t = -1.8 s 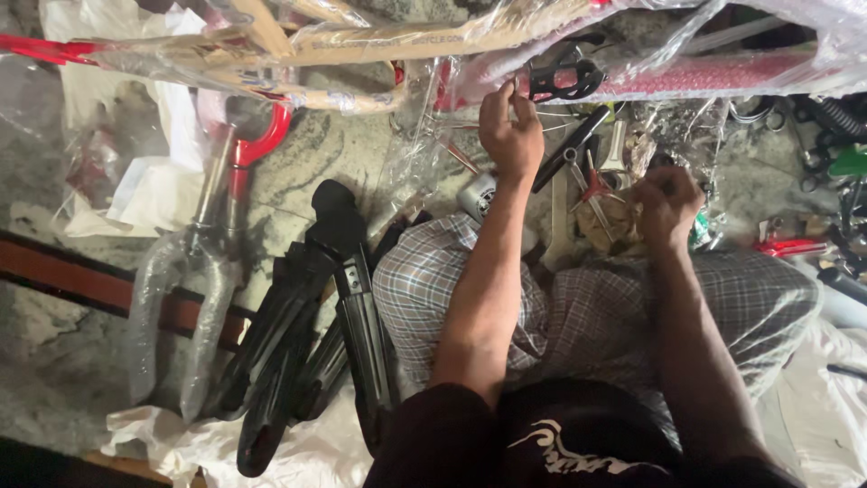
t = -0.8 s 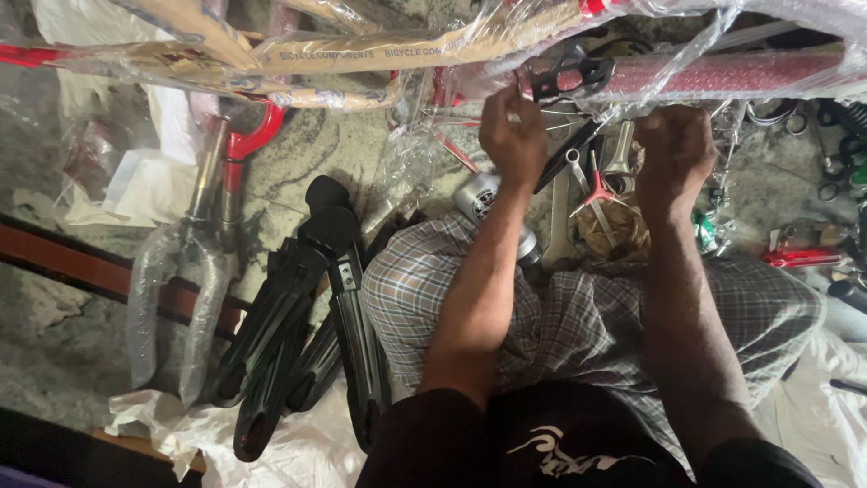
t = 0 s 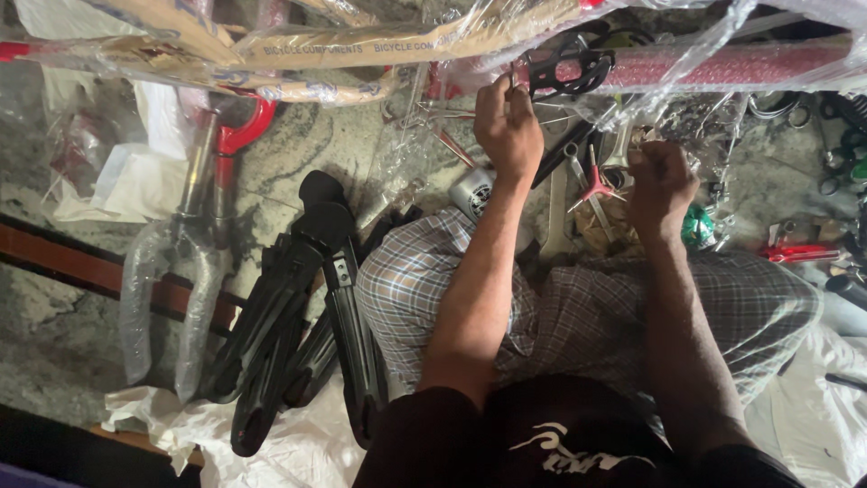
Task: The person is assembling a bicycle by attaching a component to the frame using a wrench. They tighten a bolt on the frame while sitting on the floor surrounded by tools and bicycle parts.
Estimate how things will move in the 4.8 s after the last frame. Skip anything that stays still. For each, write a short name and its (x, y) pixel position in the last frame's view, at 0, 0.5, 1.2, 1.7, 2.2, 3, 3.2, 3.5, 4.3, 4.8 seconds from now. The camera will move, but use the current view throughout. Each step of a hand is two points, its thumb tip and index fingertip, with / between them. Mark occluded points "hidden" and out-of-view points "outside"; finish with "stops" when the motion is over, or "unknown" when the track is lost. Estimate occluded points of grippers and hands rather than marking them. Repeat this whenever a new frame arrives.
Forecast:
right hand: (638, 158)/(642, 152) (619, 164)/(625, 154) (551, 78)/(550, 71) (534, 63)/(550, 56) (524, 71)/(538, 52) (529, 77)/(546, 55) (527, 78)/(539, 59) (522, 70)/(535, 56) stops

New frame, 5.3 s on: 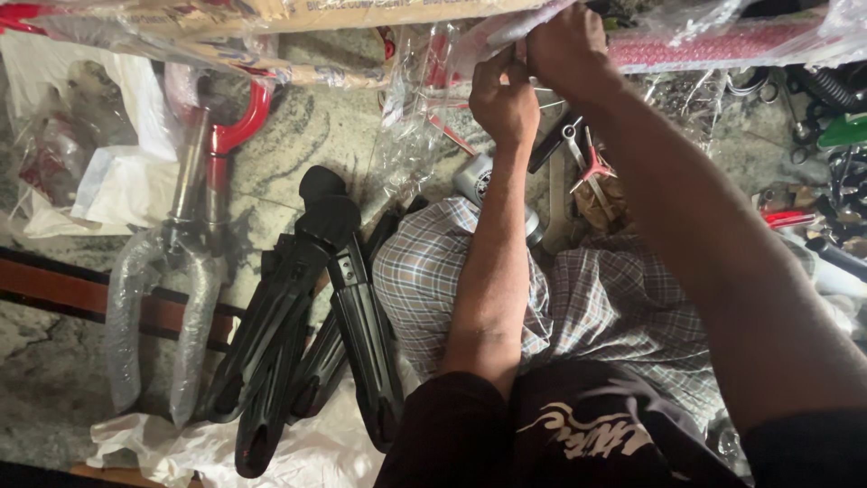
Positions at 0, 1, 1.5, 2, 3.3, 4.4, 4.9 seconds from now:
right hand: (522, 53)/(533, 30) (527, 59)/(537, 35) (529, 64)/(530, 41) (528, 56)/(532, 32) (531, 61)/(543, 44) (529, 70)/(540, 51) (526, 45)/(544, 33)

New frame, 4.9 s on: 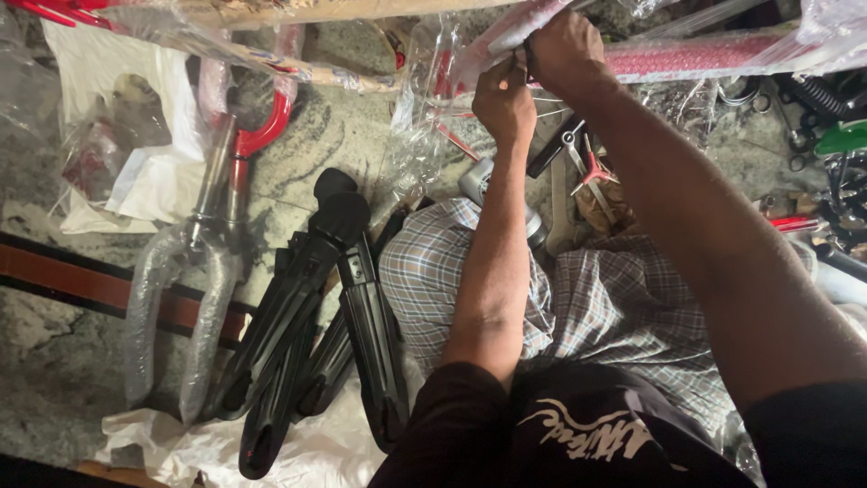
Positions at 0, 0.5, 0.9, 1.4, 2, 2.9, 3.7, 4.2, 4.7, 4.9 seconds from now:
right hand: (526, 53)/(543, 42) (527, 65)/(542, 50) (527, 70)/(541, 53) (525, 74)/(538, 55) (519, 56)/(537, 28) (526, 73)/(540, 59) (522, 65)/(537, 41) (527, 73)/(539, 53) (532, 74)/(536, 51) (543, 71)/(539, 55)

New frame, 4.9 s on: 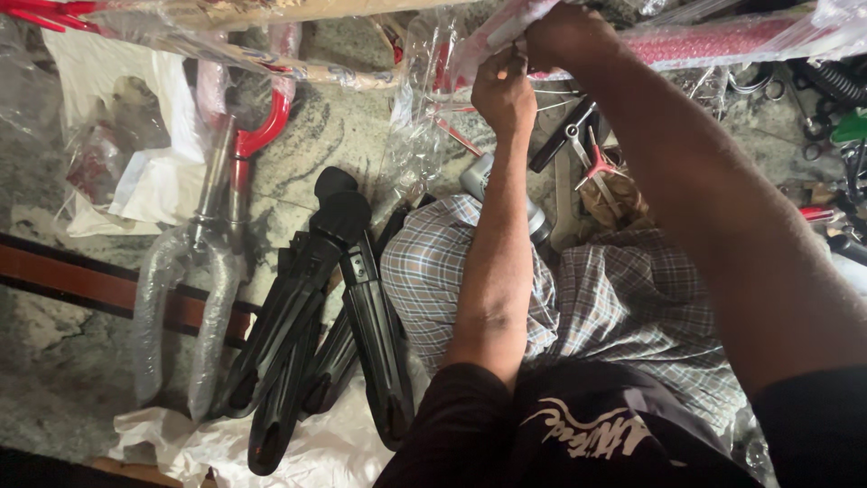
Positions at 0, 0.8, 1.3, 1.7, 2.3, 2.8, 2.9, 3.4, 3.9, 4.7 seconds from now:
right hand: (544, 64)/(539, 48) (531, 54)/(540, 36) (528, 53)/(541, 38) (538, 64)/(549, 44) (531, 58)/(541, 34) (537, 63)/(548, 44) (538, 67)/(547, 49) (534, 57)/(542, 37) stops

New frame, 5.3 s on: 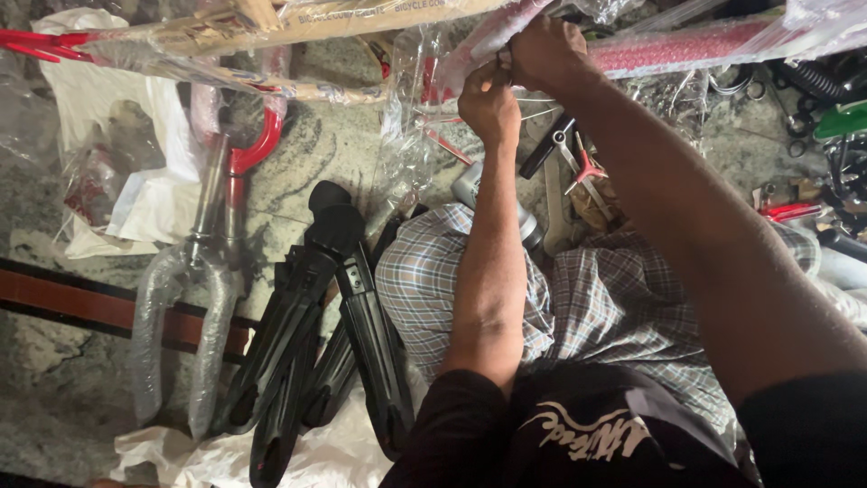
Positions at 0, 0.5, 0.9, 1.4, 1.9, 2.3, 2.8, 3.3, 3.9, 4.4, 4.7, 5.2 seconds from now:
black bottle cage: hidden hidden (542, 54) (568, 43) (568, 43) (568, 43) (568, 43) (568, 43) (568, 43) (568, 43) (568, 43) hidden
left hand: (502, 67)/(498, 64) (503, 66)/(499, 65) (493, 63)/(497, 87) (504, 84)/(500, 70) (522, 83)/(521, 61) (518, 85)/(519, 85) (523, 97)/(520, 102) (528, 93)/(524, 82) (524, 76)/(517, 59) (515, 70)/(507, 61) (519, 75)/(508, 53) (525, 79)/(507, 52)
right hand: (517, 69)/(527, 50) (514, 69)/(524, 44) (593, 42)/(589, 52) (539, 68)/(535, 67) (597, 100)/(588, 100) (587, 169)/(583, 164) (539, 105)/(543, 101) (543, 98)/(544, 93) (542, 79)/(547, 71) (547, 93)/(545, 83) (537, 85)/(537, 70) (551, 60)/(554, 54)

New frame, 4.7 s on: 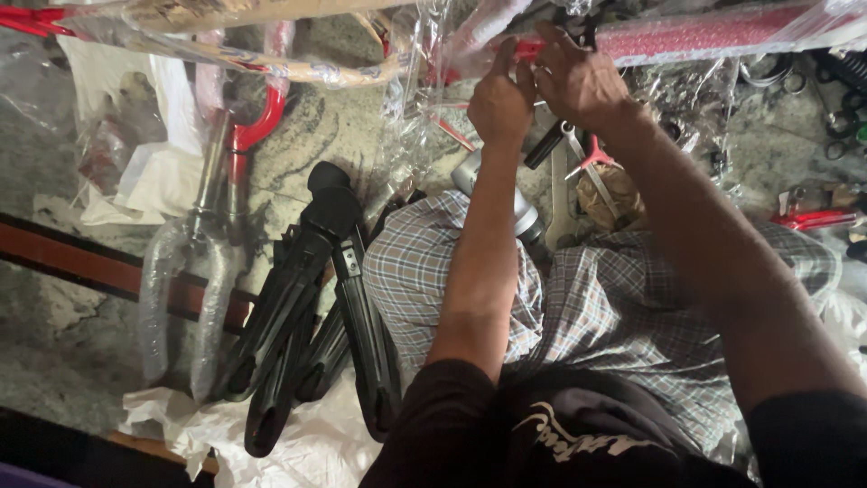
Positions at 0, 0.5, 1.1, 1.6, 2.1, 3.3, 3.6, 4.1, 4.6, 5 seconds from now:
left hand: (523, 60)/(513, 36) (530, 65)/(512, 34) (527, 62)/(517, 32) (522, 60)/(519, 37) (518, 60)/(521, 38) (521, 57)/(517, 37) (525, 57)/(517, 37) (523, 53)/(514, 36) (523, 56)/(513, 34) (547, 43)/(529, 47)
right hand: (539, 72)/(540, 55) (555, 45)/(558, 39) (556, 35)/(551, 26) (540, 39)/(534, 37) (540, 47)/(540, 45) (520, 76)/(544, 51) (554, 31)/(562, 27) (522, 68)/(531, 31) (525, 42)/(537, 35) (613, 171)/(611, 167)

